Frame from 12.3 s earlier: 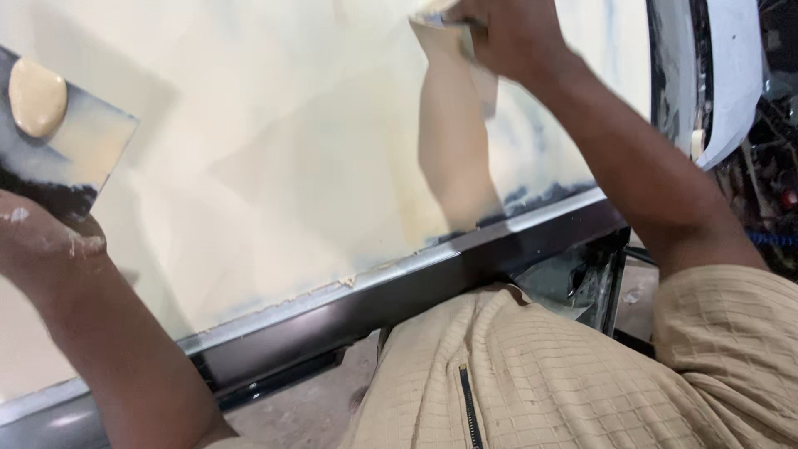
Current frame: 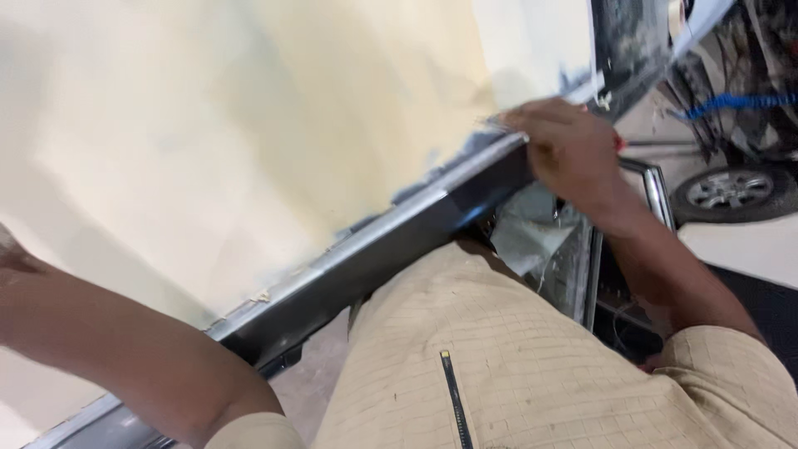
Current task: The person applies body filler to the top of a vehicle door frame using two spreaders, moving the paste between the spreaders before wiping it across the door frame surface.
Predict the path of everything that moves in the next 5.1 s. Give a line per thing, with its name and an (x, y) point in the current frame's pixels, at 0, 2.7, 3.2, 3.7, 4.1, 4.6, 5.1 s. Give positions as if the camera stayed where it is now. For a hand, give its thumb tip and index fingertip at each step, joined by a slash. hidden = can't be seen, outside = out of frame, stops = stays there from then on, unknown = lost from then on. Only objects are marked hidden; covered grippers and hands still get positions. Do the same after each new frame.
wide dark metal spreader: hidden outside outside outside outside (481, 102) (506, 83)
small steel spreader: (511, 122) hidden hidden outside (550, 115) (557, 117) (548, 141)

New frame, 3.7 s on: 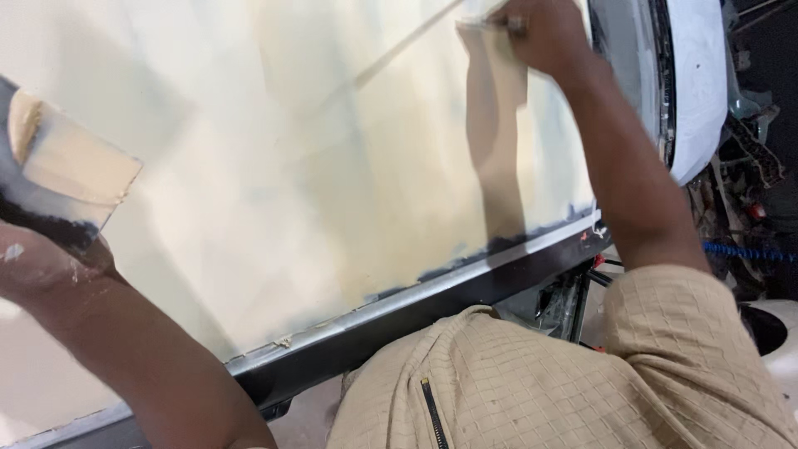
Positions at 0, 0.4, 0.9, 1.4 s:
wide dark metal spreader: (60, 168) (123, 153) (516, 223) (535, 212)
small steel spreader: (491, 24) (561, 240) (575, 251) (561, 263)
left hand: outside (48, 160)/(60, 125) (491, 221)/(493, 209) (516, 196)/(519, 188)
right hand: (514, 35)/(503, 22) (566, 248)/(549, 233) (567, 260)/(555, 258) (552, 270)/(537, 270)

